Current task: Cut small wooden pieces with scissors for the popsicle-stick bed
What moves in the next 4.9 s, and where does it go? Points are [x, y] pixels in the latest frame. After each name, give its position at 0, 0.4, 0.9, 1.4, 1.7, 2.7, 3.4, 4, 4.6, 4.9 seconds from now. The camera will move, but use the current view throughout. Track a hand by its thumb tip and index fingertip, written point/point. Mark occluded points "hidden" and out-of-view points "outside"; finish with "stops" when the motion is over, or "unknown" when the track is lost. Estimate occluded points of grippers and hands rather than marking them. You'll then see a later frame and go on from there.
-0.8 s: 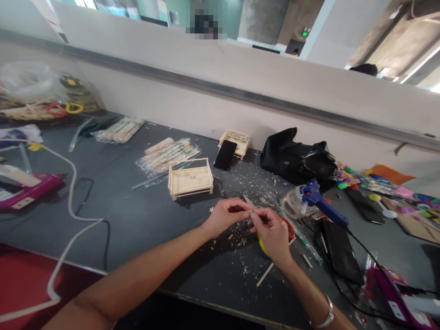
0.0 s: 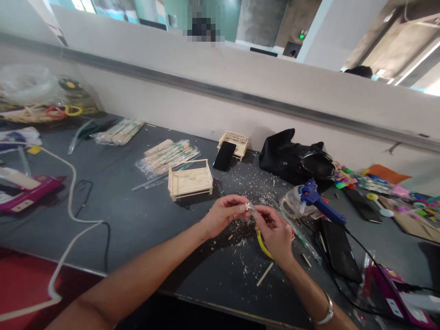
blue hot glue gun: [318, 201] [318, 201] [318, 201] [318, 201] [318, 201] [318, 201] [318, 201] [314, 196] [265, 235] [260, 235]
left hand: [248, 208]/[248, 203] [251, 211]/[250, 206] [251, 210]/[252, 209] [253, 212]/[251, 212] [255, 216]/[250, 214] [248, 208]/[244, 207] [246, 206]/[242, 203] stops
right hand: [254, 213]/[252, 210] [254, 213]/[250, 214] [254, 214]/[250, 214] [253, 212]/[251, 212] [253, 214]/[252, 215] [259, 212]/[259, 218] [263, 212]/[262, 223] [308, 207]/[319, 186] [271, 238]/[262, 223] [267, 238]/[258, 225]

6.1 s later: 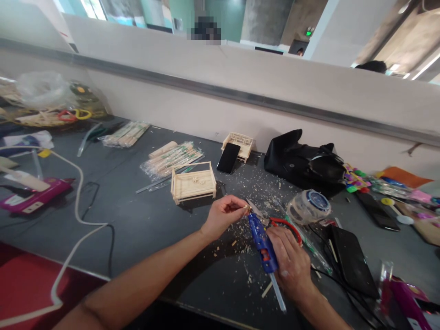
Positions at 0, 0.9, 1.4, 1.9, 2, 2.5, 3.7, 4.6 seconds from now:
blue hot glue gun: [262, 242] [270, 234] [267, 232] [265, 235] [265, 234] [267, 236] [271, 236] [280, 225]
right hand: [269, 245]/[259, 232] [273, 237]/[267, 227] [268, 235]/[263, 229] [270, 240]/[262, 228] [269, 241]/[262, 228] [272, 240]/[264, 229] [266, 237]/[265, 231] [267, 232]/[270, 231]

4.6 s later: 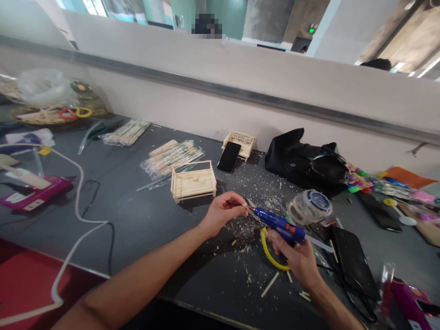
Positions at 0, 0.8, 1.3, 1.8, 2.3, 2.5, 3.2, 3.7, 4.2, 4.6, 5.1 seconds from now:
blue hot glue gun: [280, 225] [283, 226] [333, 204] [324, 200] [330, 206] stops
small star-shaped wooden piece: [246, 208] [246, 209] [245, 206] [244, 206] [246, 205] [247, 206] [251, 217] [255, 225] [255, 228] stops
left hand: [250, 209]/[245, 206] [250, 210]/[244, 206] [249, 209]/[243, 205] [249, 208]/[242, 205] [249, 209]/[243, 206] [249, 209]/[244, 206] [255, 219]/[249, 217] [259, 227]/[253, 224] [260, 230]/[255, 226] [261, 231]/[256, 227] [261, 232]/[256, 230]
right hand: [267, 232]/[270, 231] [271, 232]/[273, 233] [322, 206]/[330, 197] [309, 200]/[325, 183] [339, 228]/[331, 211] [273, 230]/[263, 220] [262, 223]/[258, 224] [259, 227]/[255, 233] stops

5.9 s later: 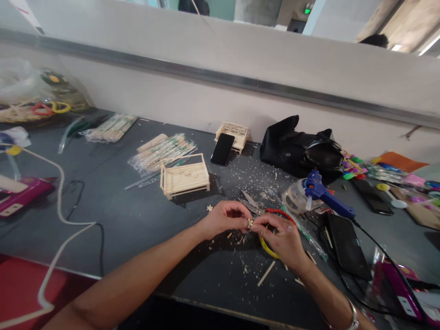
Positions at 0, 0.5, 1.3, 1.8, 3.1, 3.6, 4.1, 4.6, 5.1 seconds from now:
blue hot glue gun: [324, 194] [324, 194] [324, 194] [324, 194] [286, 215] [280, 215] [278, 215] stops
small star-shaped wooden piece: [250, 223] [247, 214] [249, 211] [247, 211] [241, 197] stops
left hand: [256, 225]/[250, 223] [251, 217]/[247, 213] [252, 215]/[245, 210] [251, 213]/[244, 210] [244, 199]/[237, 197] stops
right hand: [251, 221]/[251, 229] [253, 220]/[255, 223] [257, 218]/[249, 208] [261, 218]/[253, 206] [282, 228]/[275, 228] [276, 229]/[271, 229] stops

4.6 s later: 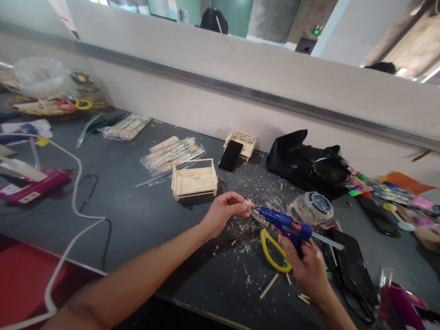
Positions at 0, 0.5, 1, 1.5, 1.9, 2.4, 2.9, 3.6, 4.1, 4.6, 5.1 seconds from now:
blue hot glue gun: [285, 225] [283, 225] [286, 225] [289, 225] [287, 226] [285, 227] [289, 228] [320, 201] [322, 205] stops
scissors with red and yellow handles: [271, 235] [271, 235] [271, 235] [271, 235] [271, 235] [271, 235] [271, 235] [271, 235] [271, 235] [269, 233] [284, 222]
small star-shaped wooden piece: [249, 204] [249, 205] [249, 205] [249, 206] [249, 209] [249, 209] [247, 205] [242, 197] [244, 202] [247, 205] [250, 211]
left hand: [252, 206]/[243, 204] [254, 209]/[245, 206] [253, 208]/[244, 205] [252, 211]/[244, 207] [249, 211]/[245, 211] [247, 209]/[247, 212] [244, 207]/[244, 208] [245, 201]/[239, 199] [249, 206]/[241, 203] [250, 210]/[242, 206] [255, 216]/[246, 213]
right hand: [282, 239]/[275, 238] [280, 239]/[274, 237] [282, 238]/[276, 237] [285, 237]/[276, 237] [283, 240]/[275, 239] [282, 241]/[275, 236] [286, 241]/[277, 237] [310, 203]/[321, 193] [287, 237]/[286, 222] [275, 244]/[269, 220] [267, 219]/[268, 209]

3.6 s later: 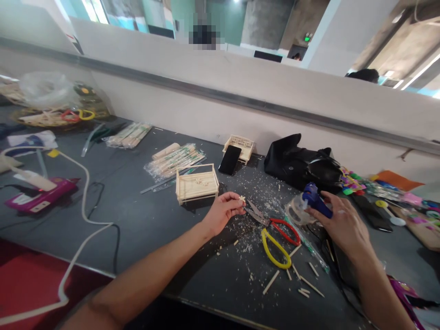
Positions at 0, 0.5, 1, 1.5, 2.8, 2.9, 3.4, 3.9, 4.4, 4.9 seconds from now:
scissors with red and yellow handles: [272, 233] [272, 233] [269, 233] [283, 221] [275, 227] [275, 227] [275, 227] [282, 224] [280, 228] [275, 227]
small star-shaped wooden piece: [243, 199] [245, 203] [247, 206] [251, 212] [258, 228] [258, 228] [257, 229] [255, 221] [248, 206] [242, 196]
left hand: [245, 202]/[239, 200] [249, 207]/[241, 204] [250, 210]/[242, 207] [255, 216]/[247, 213] [262, 234]/[257, 228] [262, 235]/[256, 229] [260, 235]/[257, 230] [259, 224]/[253, 221] [251, 208]/[246, 205] [244, 199]/[239, 196]
right hand: [306, 202]/[317, 192] [285, 234]/[284, 221] [275, 243]/[269, 221] [266, 218]/[268, 209] [260, 227]/[267, 213] [260, 228]/[267, 213] [260, 229]/[267, 214] [269, 224]/[273, 213] [268, 225]/[271, 214] [265, 224]/[271, 211]

